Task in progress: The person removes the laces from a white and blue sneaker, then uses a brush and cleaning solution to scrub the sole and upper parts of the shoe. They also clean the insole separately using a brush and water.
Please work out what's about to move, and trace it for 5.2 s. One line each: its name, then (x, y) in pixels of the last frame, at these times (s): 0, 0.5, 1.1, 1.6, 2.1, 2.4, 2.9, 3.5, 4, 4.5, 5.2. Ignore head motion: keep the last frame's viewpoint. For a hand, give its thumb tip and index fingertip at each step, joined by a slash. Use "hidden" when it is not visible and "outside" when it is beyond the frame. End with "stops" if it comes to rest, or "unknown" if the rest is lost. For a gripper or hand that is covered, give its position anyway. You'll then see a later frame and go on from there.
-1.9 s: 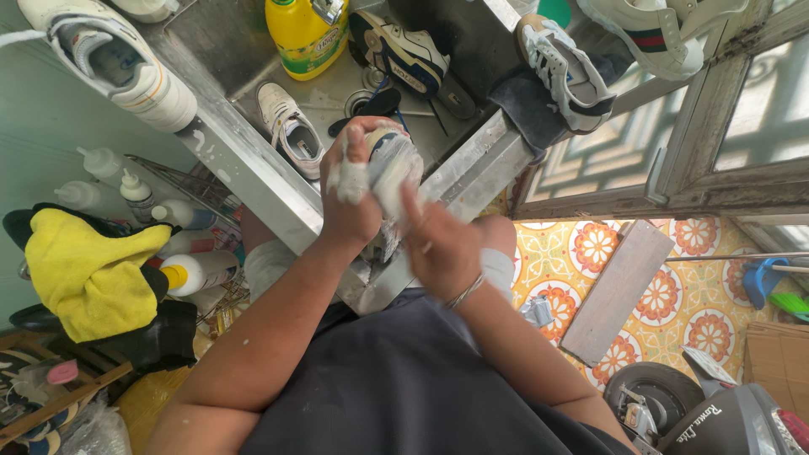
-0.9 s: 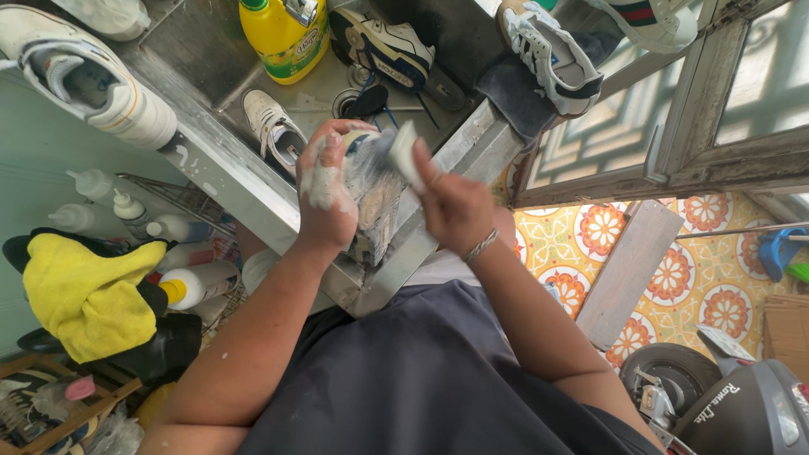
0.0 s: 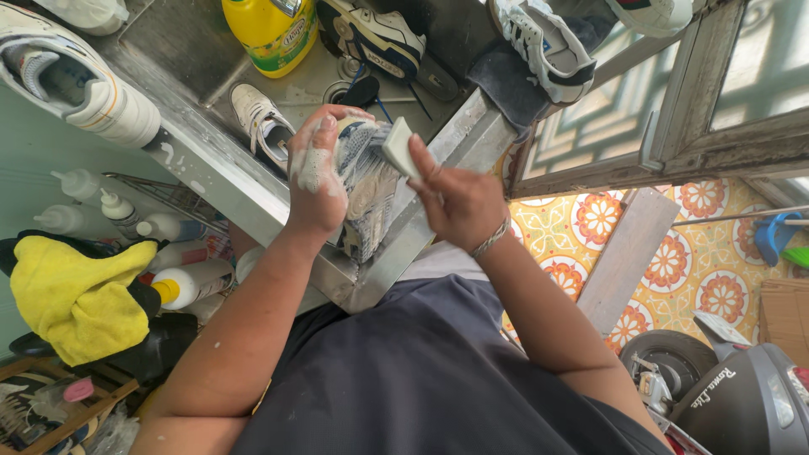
white and blue sneaker: (365, 186) (364, 176) (369, 175) (369, 173) (368, 170) (363, 169) (358, 164) (357, 160) (354, 162) (344, 166) (334, 154)
white scrub brush: (399, 152) (401, 150) (409, 150) (398, 171) (385, 200) (384, 201) (379, 195) (378, 203) (380, 206) (393, 195) (372, 210)
left hand: (323, 114)/(364, 122) (321, 109)/(360, 111) (356, 117)/(366, 113) (386, 132)/(370, 107) (384, 136)/(367, 107) (375, 136)/(361, 103) (367, 131)/(350, 98) (365, 134)/(344, 99) (355, 136)/(331, 101) (346, 145)/(317, 111) (336, 145)/(300, 110)
right hand: (412, 193)/(403, 148) (410, 195)/(404, 151) (415, 192)/(414, 148) (408, 212)/(407, 169) (404, 226)/(406, 187) (397, 232)/(399, 192) (396, 223)/(401, 182) (393, 229)/(397, 190) (394, 235)/(399, 201) (396, 228)/(394, 209) (389, 244)/(388, 208)

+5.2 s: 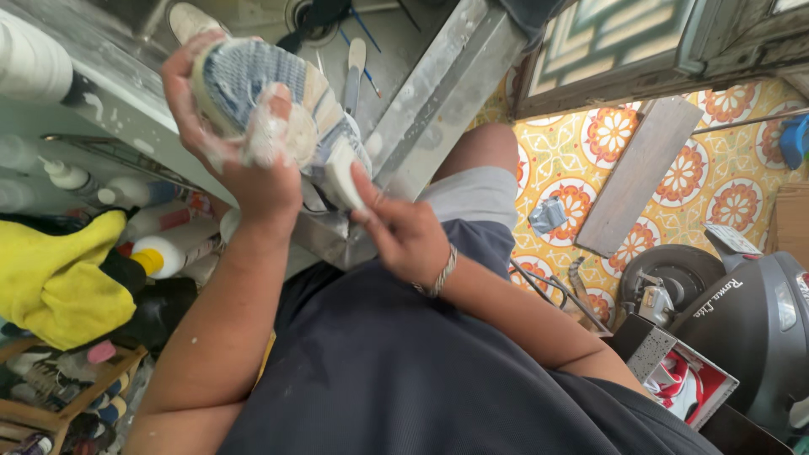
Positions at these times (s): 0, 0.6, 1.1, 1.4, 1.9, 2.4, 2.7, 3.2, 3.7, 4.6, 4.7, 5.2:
white and blue sneaker: (281, 116) (258, 144) (225, 218) (237, 243) (165, 222) (211, 216) (227, 220) (271, 193) (289, 191) (303, 185) (297, 184) (304, 174)
white scrub brush: (343, 177) (352, 181) (343, 185) (328, 191) (313, 119) (312, 119) (311, 119) (344, 167) (363, 161) (367, 182) (366, 169) (371, 183)
left hand: (281, 104)/(225, 60) (257, 131)/(188, 102) (198, 226)/(119, 226) (221, 274)/(159, 275) (182, 306)/(123, 300) (229, 306)/(176, 279) (239, 290)/(194, 255) (305, 262)/(268, 214) (319, 261)/(289, 212) (319, 259)/(298, 207) (319, 256)/(299, 205) (317, 249)/(313, 201)
right hand: (367, 214)/(361, 172) (370, 212)/(363, 174) (366, 218)/(360, 172) (360, 223)/(344, 178) (330, 118)/(348, 116) (337, 141)/(343, 137) (351, 134)/(311, 102) (375, 198)/(351, 165) (388, 191)/(365, 161) (393, 208)/(369, 179) (396, 200)/(372, 166) (392, 215)/(373, 183)

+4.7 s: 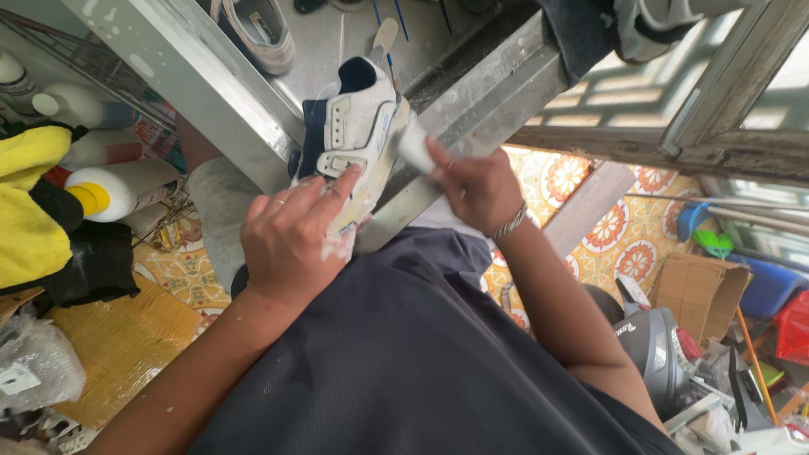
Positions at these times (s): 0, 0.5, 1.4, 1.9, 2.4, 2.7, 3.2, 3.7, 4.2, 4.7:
white and blue sneaker: (354, 142) (362, 133) (344, 162) (343, 163) (341, 160) (343, 159) (342, 162) (340, 161) (358, 149) (364, 144)
white scrub brush: (413, 147) (414, 162) (413, 143) (377, 185) (422, 128) (426, 128) (415, 145) (385, 170) (407, 156) (389, 214)
left hand: (351, 221)/(355, 164) (349, 213)/(367, 164) (318, 238)/(329, 187) (308, 246)/(319, 195) (310, 245)/(319, 196) (309, 246)/(318, 197) (307, 246)/(318, 196) (307, 244)/(318, 192) (339, 226)/(343, 162) (389, 223)/(384, 153)
right hand: (431, 185)/(423, 145) (424, 198)/(419, 162) (430, 176)/(422, 142) (416, 194)/(405, 160) (429, 167)/(425, 127) (435, 168)/(433, 130) (429, 180)/(425, 141) (425, 188)/(413, 154) (419, 188)/(415, 150) (432, 225)/(416, 192)

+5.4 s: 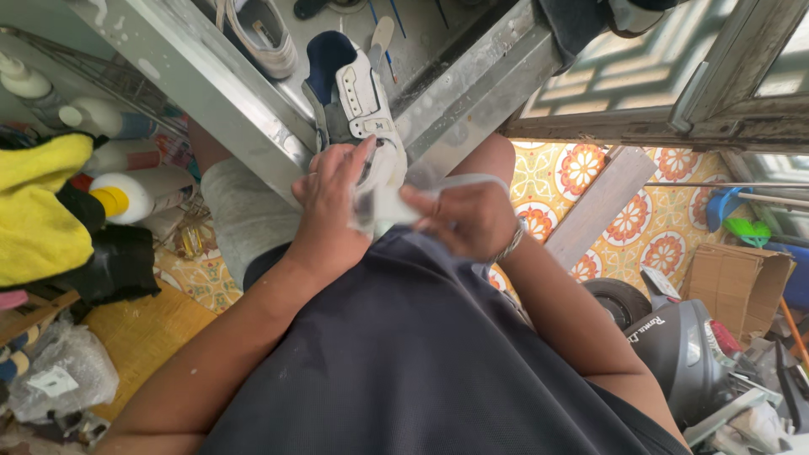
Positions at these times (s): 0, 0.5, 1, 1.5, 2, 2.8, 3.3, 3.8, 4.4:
white and blue sneaker: (360, 126) (354, 132) (355, 136) (353, 132) (290, 147) (322, 120) (358, 121) (363, 119) (369, 124)
white scrub brush: (387, 206) (381, 204) (413, 164) (349, 226) (396, 142) (430, 169) (422, 184) (454, 163) (468, 164)
left hand: (383, 211)/(373, 140) (383, 210)/(363, 139) (375, 216)/(365, 145) (353, 226)/(338, 169) (222, 217)/(243, 166) (375, 180)/(430, 83) (421, 182)/(463, 90) (418, 182)/(469, 91) (431, 182)/(472, 90)
right hand: (421, 227)/(407, 191) (421, 218)/(406, 180) (424, 199)/(416, 161) (398, 235)/(378, 202) (417, 170)/(416, 138) (445, 194)/(445, 158) (456, 199)/(455, 166) (464, 186)/(469, 151) (470, 189)/(475, 158)

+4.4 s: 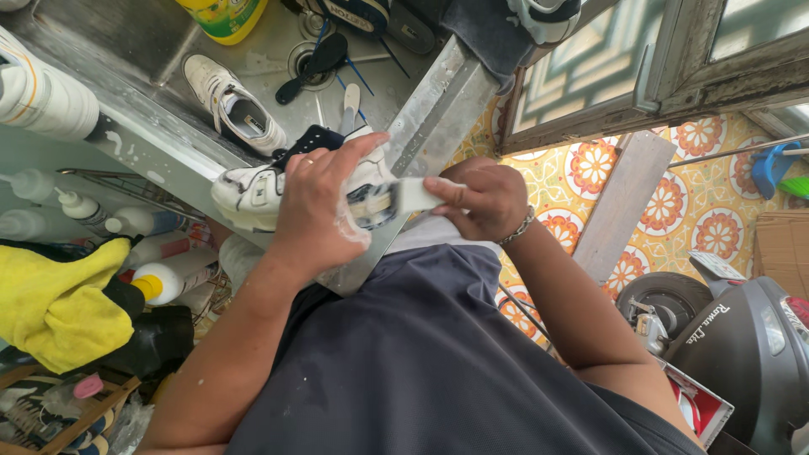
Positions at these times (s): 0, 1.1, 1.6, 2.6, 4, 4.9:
white and blue sneaker: (303, 183) (293, 184) (280, 180) (286, 194) (275, 258) (276, 254)
white scrub brush: (415, 195) (321, 248) (324, 203) (320, 218) (341, 163) (347, 158)
left hand: (377, 219)/(386, 135) (330, 226)/(249, 167) (303, 242)/(242, 197) (300, 257)/(246, 227) (273, 338)/(228, 297) (270, 334)/(215, 294)
right hand: (425, 215)/(415, 189) (364, 241)/(339, 214) (347, 228)/(318, 205) (355, 228)/(333, 197) (364, 201)/(348, 169) (367, 198)/(353, 166)

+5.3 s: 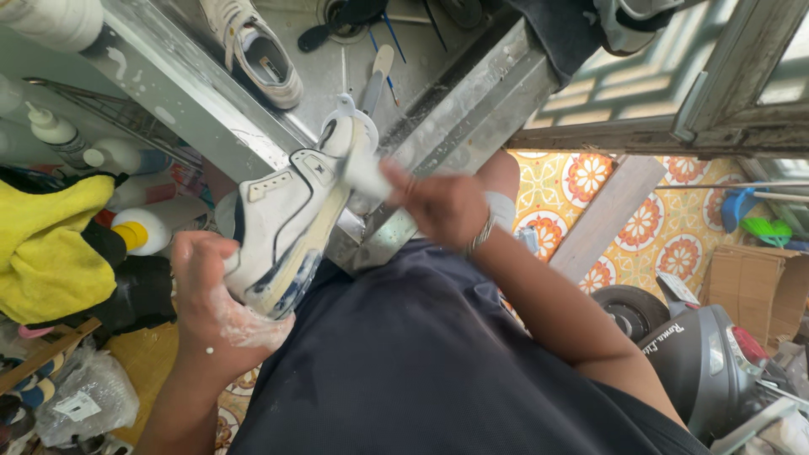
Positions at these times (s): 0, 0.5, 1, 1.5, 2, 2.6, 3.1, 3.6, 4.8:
white and blue sneaker: (297, 217) (300, 208) (296, 190) (291, 171) (298, 163) (300, 198) (301, 181) (389, 143) (323, 162)
white scrub brush: (367, 174) (370, 169) (345, 215) (331, 253) (343, 220) (408, 130) (445, 134) (428, 229) (399, 150)
left hand: (287, 295)/(236, 248) (294, 290)/(252, 247) (293, 275)/(265, 239) (297, 259)/(261, 227) (310, 254)/(272, 219) (262, 259)/(236, 173) (385, 202)/(398, 146) (429, 213)/(447, 170) (382, 242)/(403, 225)
right hand: (396, 199)/(384, 163) (389, 214)/(373, 179) (374, 235)/(362, 198) (369, 258)/(351, 220) (373, 248)/(355, 211) (422, 160)/(423, 132) (458, 175)/(462, 149) (474, 247)/(469, 214) (413, 197)/(396, 192)

